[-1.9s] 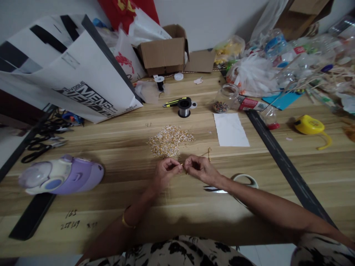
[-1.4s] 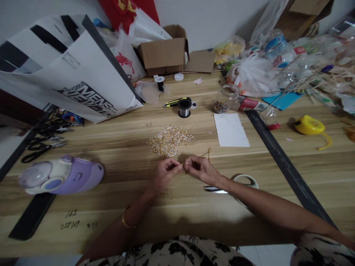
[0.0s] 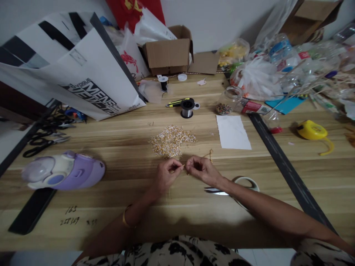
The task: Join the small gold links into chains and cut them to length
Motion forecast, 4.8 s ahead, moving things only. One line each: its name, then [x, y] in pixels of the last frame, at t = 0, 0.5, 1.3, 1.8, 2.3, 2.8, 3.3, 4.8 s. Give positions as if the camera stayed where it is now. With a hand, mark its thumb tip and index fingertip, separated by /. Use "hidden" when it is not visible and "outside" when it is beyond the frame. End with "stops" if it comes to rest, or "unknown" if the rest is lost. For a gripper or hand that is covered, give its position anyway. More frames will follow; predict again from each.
left hand: [183, 168]/[182, 170] [183, 168]/[181, 170] [183, 168]/[182, 170] [182, 168]/[182, 170] [183, 169]/[185, 173] [181, 172]/[182, 177] [179, 175]/[179, 179] [178, 172]/[179, 176]
right hand: [186, 168]/[188, 170] [186, 169]/[188, 171] [186, 168]/[189, 170] [186, 167]/[187, 169] [185, 168]/[187, 170] [186, 165]/[188, 167] [186, 167]/[187, 168] [184, 175]/[183, 177]

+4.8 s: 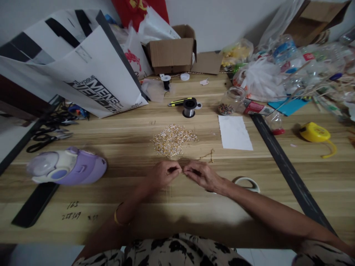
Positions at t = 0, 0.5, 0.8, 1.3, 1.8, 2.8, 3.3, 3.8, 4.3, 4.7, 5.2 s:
left hand: [180, 170]/[180, 174] [168, 170]/[169, 173] [168, 170]/[169, 173] [168, 169]/[167, 174] [169, 167]/[168, 171] [177, 166]/[177, 166] [181, 167]/[180, 166] [182, 167]/[182, 167] [182, 168]/[183, 167] stops

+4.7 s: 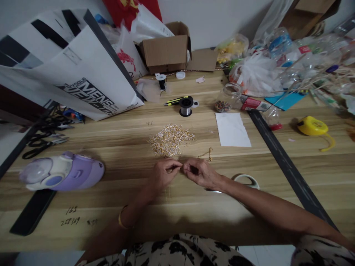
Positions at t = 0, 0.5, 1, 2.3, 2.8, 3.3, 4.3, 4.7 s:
left hand: [179, 167]/[183, 168] [180, 168]/[183, 168] [179, 168]/[182, 164] [182, 168]/[183, 165] [178, 169]/[179, 165] [176, 170]/[176, 166] [188, 169]/[185, 170] [184, 165]/[182, 168]
right hand: [187, 172]/[186, 174] [186, 172]/[186, 174] [185, 171]/[186, 174] [185, 171]/[186, 173] [185, 167]/[187, 171] [188, 162]/[187, 159] [187, 164]/[185, 165] [187, 163]/[178, 162]

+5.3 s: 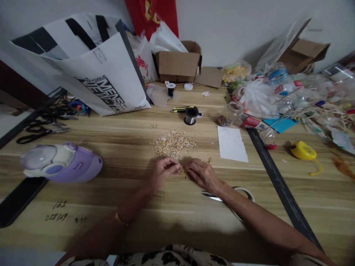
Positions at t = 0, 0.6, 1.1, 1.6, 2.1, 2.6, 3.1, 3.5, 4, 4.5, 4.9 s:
left hand: [181, 166]/[180, 167] [181, 162]/[178, 163] [190, 168]/[185, 170] [187, 168]/[182, 171] [187, 169]/[182, 172] [190, 174]/[183, 175] [188, 173]/[183, 174] [188, 173]/[184, 174] [185, 167]/[181, 169] [184, 166]/[180, 168] [186, 168]/[182, 170]

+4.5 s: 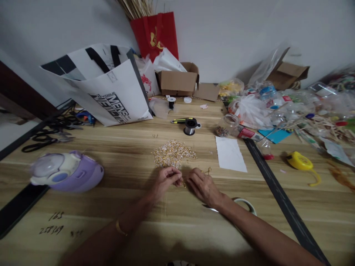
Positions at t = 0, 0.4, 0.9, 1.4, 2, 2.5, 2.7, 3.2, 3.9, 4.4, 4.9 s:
left hand: [184, 175]/[181, 177] [186, 177]/[182, 179] [188, 179]/[183, 180] [186, 179]/[183, 180] [187, 180]/[184, 180] [187, 180]/[184, 181] [188, 181]/[184, 182] [188, 182]/[185, 182] [189, 182]/[183, 182] [191, 186]/[186, 189] [191, 180]/[187, 184]

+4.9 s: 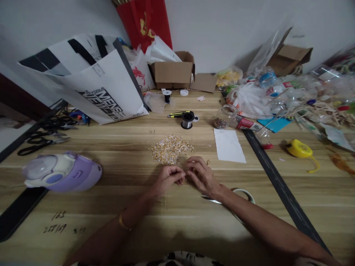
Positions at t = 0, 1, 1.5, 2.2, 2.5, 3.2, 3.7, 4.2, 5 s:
right hand: [189, 174]/[185, 171] [187, 177]/[185, 176] [186, 173]/[185, 172] [186, 172]/[187, 176] [186, 172]/[187, 176] [188, 178]/[185, 179] [187, 178]/[184, 179] [186, 174]/[183, 172] [186, 172]/[184, 173]

